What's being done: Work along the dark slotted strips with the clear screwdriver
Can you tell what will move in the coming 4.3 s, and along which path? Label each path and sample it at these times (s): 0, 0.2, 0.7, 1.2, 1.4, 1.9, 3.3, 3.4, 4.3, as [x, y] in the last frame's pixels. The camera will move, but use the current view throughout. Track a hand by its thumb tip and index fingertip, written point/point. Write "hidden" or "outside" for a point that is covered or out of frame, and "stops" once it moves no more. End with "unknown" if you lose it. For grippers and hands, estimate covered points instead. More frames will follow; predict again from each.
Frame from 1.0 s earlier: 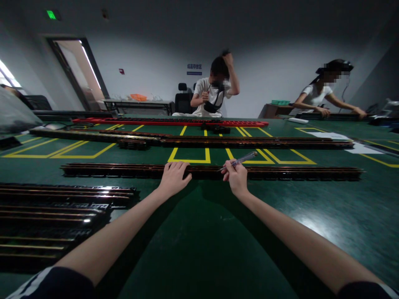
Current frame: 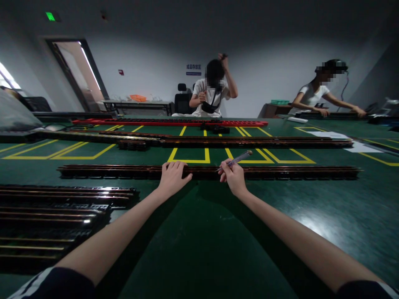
dark slotted strips with copper rails: [209, 172] [209, 172] [210, 172] [208, 172] [208, 172] [202, 172] [196, 172] [196, 172] [190, 172]
left hand: [191, 173]/[187, 166] [191, 173]/[187, 167] [191, 173]/[186, 166] [188, 172]/[188, 166] [188, 172]/[190, 165] [183, 171]/[189, 165] [190, 173]/[190, 166] [190, 173]/[189, 167] [184, 171]/[191, 166]

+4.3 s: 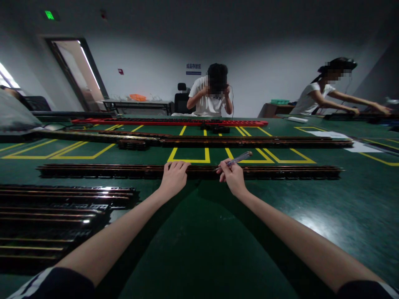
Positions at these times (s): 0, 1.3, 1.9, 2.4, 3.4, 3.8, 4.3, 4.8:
dark slotted strips with copper rails: [190, 172] [184, 172] [184, 172] [184, 172] [179, 172] [176, 172] stops
left hand: [184, 171]/[191, 166] [186, 173]/[190, 165] [189, 173]/[189, 166] [193, 173]/[188, 165] [186, 171]/[190, 166] [184, 171]/[191, 166] stops

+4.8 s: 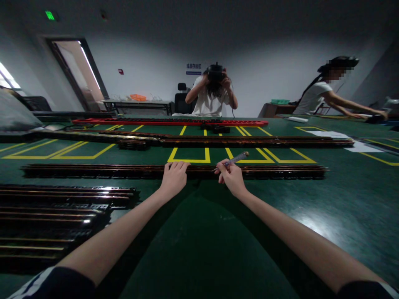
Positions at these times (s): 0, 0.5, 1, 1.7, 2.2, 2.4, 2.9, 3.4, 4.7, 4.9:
left hand: [183, 171]/[190, 165] [181, 170]/[187, 166] [179, 170]/[188, 165] [180, 171]/[189, 165] [187, 173]/[189, 166] [191, 173]/[189, 166] stops
right hand: [217, 163]/[217, 169] [217, 163]/[217, 169] [224, 160]/[221, 168] stops

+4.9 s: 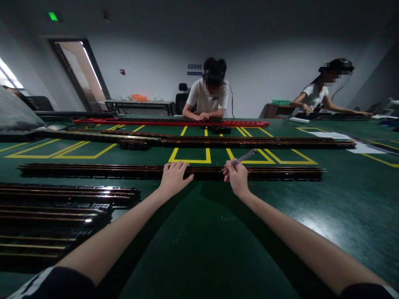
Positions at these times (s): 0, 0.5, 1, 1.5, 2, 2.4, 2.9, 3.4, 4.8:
dark slotted strips with copper rails: [173, 172] [173, 172] [172, 172] [163, 171] [154, 171] [154, 171] [154, 171] [154, 171] [144, 171]
left hand: [193, 174]/[189, 166] [194, 173]/[188, 166] [193, 172]/[190, 166] [185, 171]/[190, 166] [178, 171]/[188, 165] [180, 170]/[191, 165] [191, 173]/[190, 166] stops

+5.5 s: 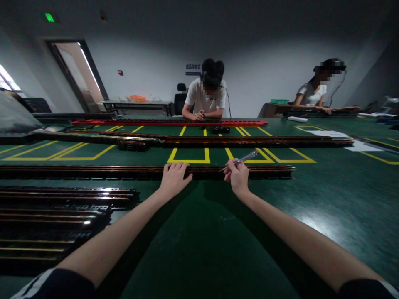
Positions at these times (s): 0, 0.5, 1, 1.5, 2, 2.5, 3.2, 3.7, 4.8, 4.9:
clear screwdriver: [243, 159] [242, 160] [238, 159] [233, 161] [238, 160] [241, 159] [238, 159] [237, 159] stops
dark slotted strips with copper rails: [143, 172] [143, 173] [138, 173] [132, 173] [133, 172] [132, 173] [130, 173] [127, 173] [123, 173] [122, 173]
left hand: [192, 173]/[189, 166] [191, 173]/[189, 167] [186, 172]/[190, 165] [181, 171]/[190, 165] [192, 173]/[190, 166] [193, 173]/[190, 167] [189, 173]/[190, 166] [185, 172]/[191, 166] [190, 174]/[191, 167] [192, 175]/[190, 167]
right hand: [228, 157]/[227, 166] [228, 158]/[227, 166] [221, 161]/[220, 167] [214, 164]/[215, 169] [221, 160]/[220, 168] [226, 158]/[224, 167] [221, 161]/[221, 168] [220, 161]/[220, 168] [216, 163]/[216, 169] [216, 162]/[217, 169]

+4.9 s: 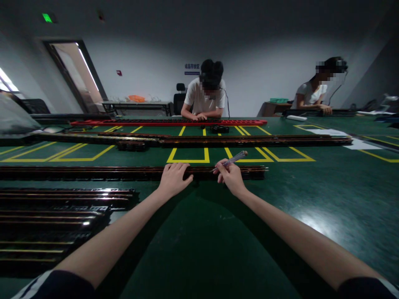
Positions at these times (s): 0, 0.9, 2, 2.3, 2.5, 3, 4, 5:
dark slotted strips with copper rails: [122, 174] [117, 172] [116, 173] [116, 173] [114, 173] [111, 173] [110, 173] [105, 173]
left hand: [191, 174]/[190, 167] [187, 172]/[190, 166] [186, 172]/[189, 167] [185, 172]/[190, 167] [183, 172]/[190, 166] [185, 172]/[189, 165] [192, 173]/[189, 164] [186, 172]/[190, 167]

